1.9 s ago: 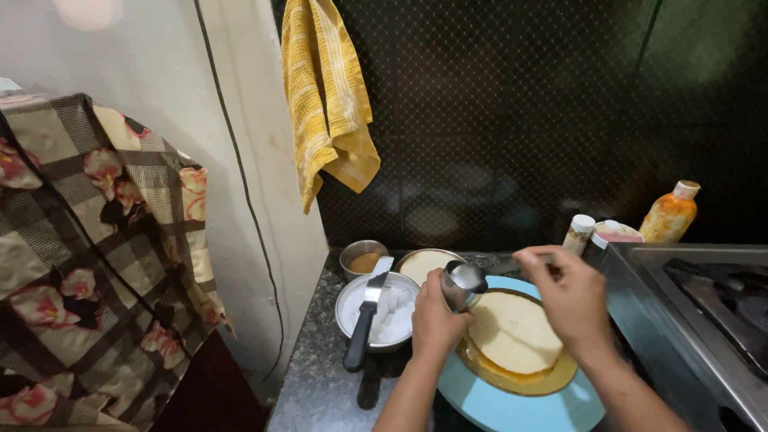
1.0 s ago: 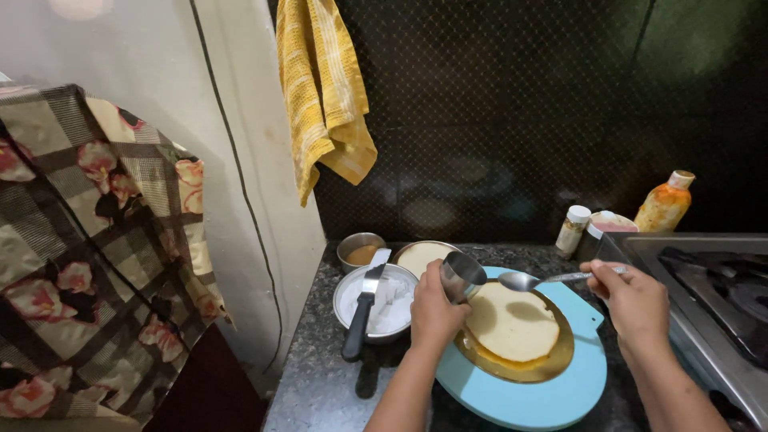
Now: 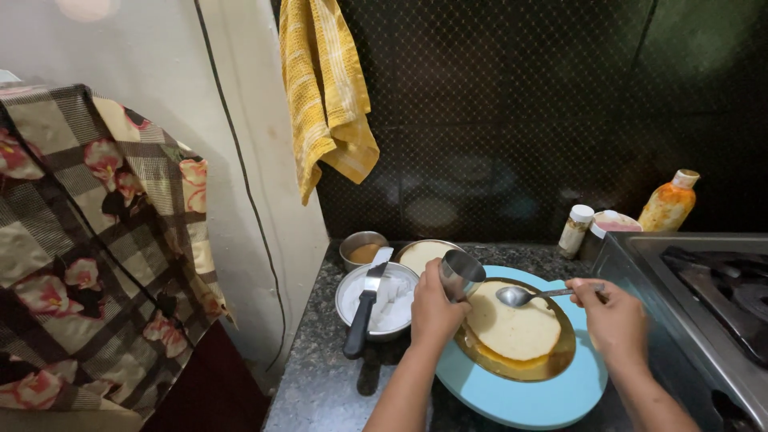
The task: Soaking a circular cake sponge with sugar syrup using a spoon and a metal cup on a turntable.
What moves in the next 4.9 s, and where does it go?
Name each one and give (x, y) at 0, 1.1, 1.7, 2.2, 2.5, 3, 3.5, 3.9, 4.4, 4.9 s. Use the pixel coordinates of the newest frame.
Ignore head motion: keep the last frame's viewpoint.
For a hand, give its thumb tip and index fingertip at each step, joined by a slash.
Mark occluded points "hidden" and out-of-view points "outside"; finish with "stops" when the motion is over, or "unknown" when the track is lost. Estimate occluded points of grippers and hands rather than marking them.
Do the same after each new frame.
steel cup: (460, 274) (460, 274) (463, 274) (455, 276) (449, 257) stops
metal spoon: (546, 293) (540, 262) (497, 271) (536, 255) (556, 272) (551, 289) (535, 284) (527, 280) (522, 277) (533, 281)
left hand: (468, 308)/(442, 261) (466, 308)/(442, 261) (469, 309)/(444, 261) (468, 305)/(439, 266) (464, 287)/(436, 248) (473, 290)/(446, 248) stops
right hand: (578, 282)/(574, 283) (585, 249)/(575, 253) (512, 255)/(505, 260) (579, 239)/(567, 244) (600, 255)/(588, 261) (584, 277)/(577, 282) (563, 270)/(558, 277) (551, 265)/(548, 272) (540, 267)/(543, 271) (555, 271)/(557, 275)

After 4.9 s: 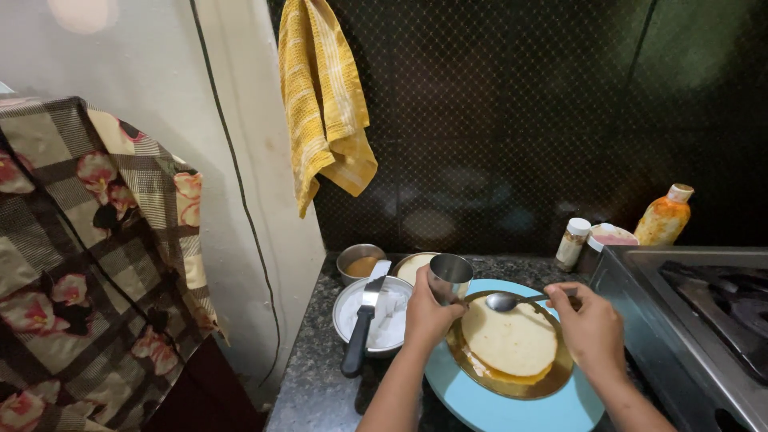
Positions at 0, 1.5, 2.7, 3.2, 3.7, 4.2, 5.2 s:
steel cup: (449, 277) (463, 286) (458, 286) stops
metal spoon: (530, 298) (479, 284) (549, 304) (549, 306) (534, 301) (537, 295) (531, 309)
right hand: (552, 288)/(555, 291) (484, 273)/(485, 275) (588, 287)/(578, 293) (581, 291)/(574, 299) (559, 287)/(558, 295) stops

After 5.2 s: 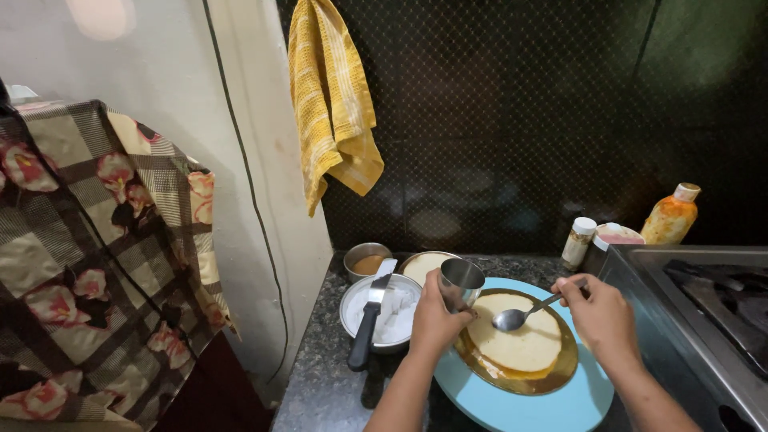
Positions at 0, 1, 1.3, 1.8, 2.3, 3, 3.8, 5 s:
metal spoon: (536, 307) (546, 287) (549, 284) (502, 261) (481, 282) hidden hidden hidden
right hand: (563, 281)/(560, 288) (565, 277)/(567, 277) (569, 275)/(571, 275) (539, 248)/(530, 252) (487, 278)/(489, 273) (561, 297)/(565, 295) (543, 312)/(550, 301) (538, 313)/(545, 301)

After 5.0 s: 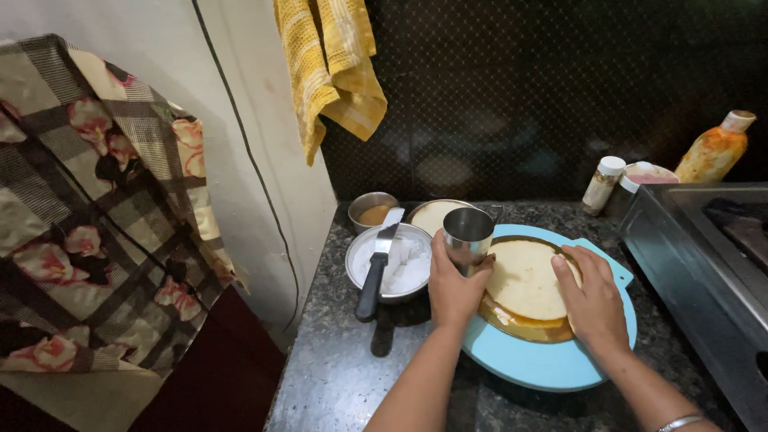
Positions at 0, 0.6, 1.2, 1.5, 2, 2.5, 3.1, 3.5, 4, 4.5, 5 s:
metal spoon: hidden hidden hidden hidden hidden (494, 229) (511, 225) (521, 219) (559, 208) (568, 250) (569, 256)
left hand: (494, 260)/(441, 227) (493, 259)/(443, 233) (493, 262)/(439, 243) (489, 251)/(433, 235) (490, 248)/(438, 226) (488, 256)/(443, 227) (484, 260)/(441, 227) (486, 263)/(441, 228) (489, 253)/(437, 231) stops
right hand: (559, 262)/(566, 249) (559, 262)/(567, 250) (557, 254)/(569, 239) (566, 256)/(595, 245) (535, 244)/(548, 217) (495, 236)/(495, 224) (548, 204)/(533, 211) (571, 199)/(555, 205) (621, 194)/(603, 198) (621, 231)/(606, 237) (624, 235)/(608, 244)

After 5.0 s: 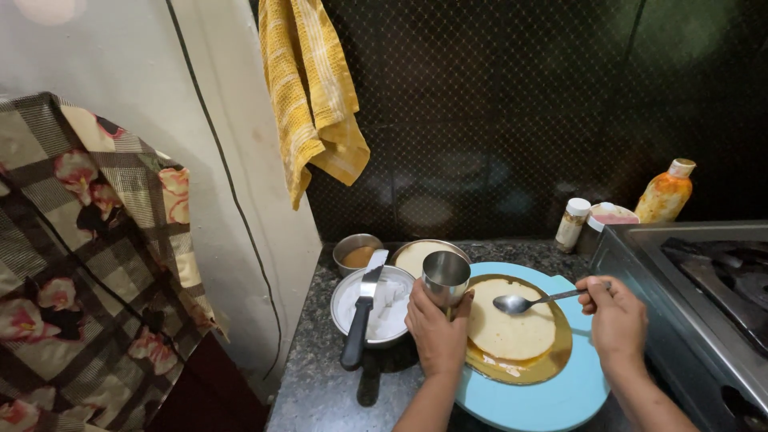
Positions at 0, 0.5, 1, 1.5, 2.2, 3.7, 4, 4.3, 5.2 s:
metal spoon: (545, 299) (541, 289) (534, 286) (533, 282) (526, 277) (547, 283) (549, 276) (546, 274) (481, 275)
right hand: (592, 279)/(580, 287) (583, 273)/(573, 280) (573, 269)/(564, 276) (571, 265)/(563, 271) (556, 263)/(551, 268) (588, 268)/(582, 272) (584, 267)/(579, 267) (579, 267)/(573, 265) (486, 275)/(484, 278)

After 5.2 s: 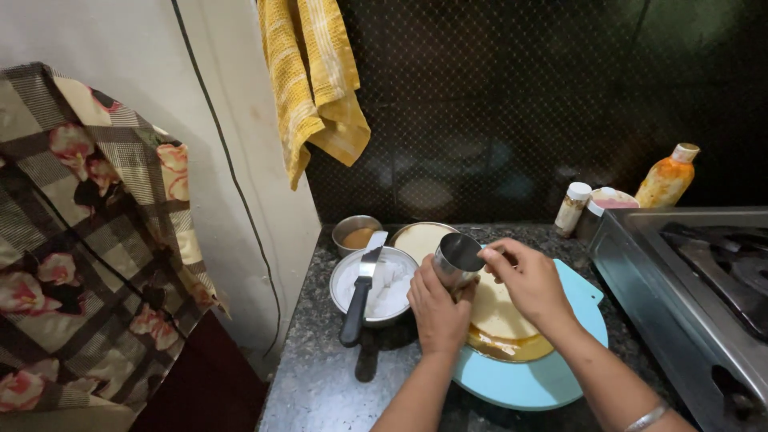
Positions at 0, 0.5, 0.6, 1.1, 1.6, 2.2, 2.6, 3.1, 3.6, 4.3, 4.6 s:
steel cup: (457, 260) (452, 260) (452, 259) (451, 261) (450, 259) (456, 255) (437, 228) (436, 226) (437, 227) (440, 230) (442, 231)
metal spoon: (482, 252) (516, 244) (529, 247) (565, 286) (563, 287) (551, 284) (544, 276) (533, 270) (521, 269) (535, 264) (546, 268)
left hand: (475, 281)/(430, 254) (475, 278)/(425, 254) (474, 278)/(425, 254) (475, 278)/(426, 255) (474, 277)/(424, 255) (488, 275)/(427, 256) (466, 247)/(415, 226) (461, 248)/(421, 222) (464, 250)/(422, 224) (465, 253)/(425, 227) (468, 253)/(427, 228)
right hand: (487, 252)/(485, 255) (569, 226)/(554, 233) (587, 228)/(569, 235) (619, 269)/(602, 276) (614, 273)/(599, 279) (599, 266)/(586, 273) (586, 257)/(575, 266) (575, 250)/(565, 259) (559, 247)/(551, 256) (577, 246)/(569, 254) (591, 248)/(582, 256)

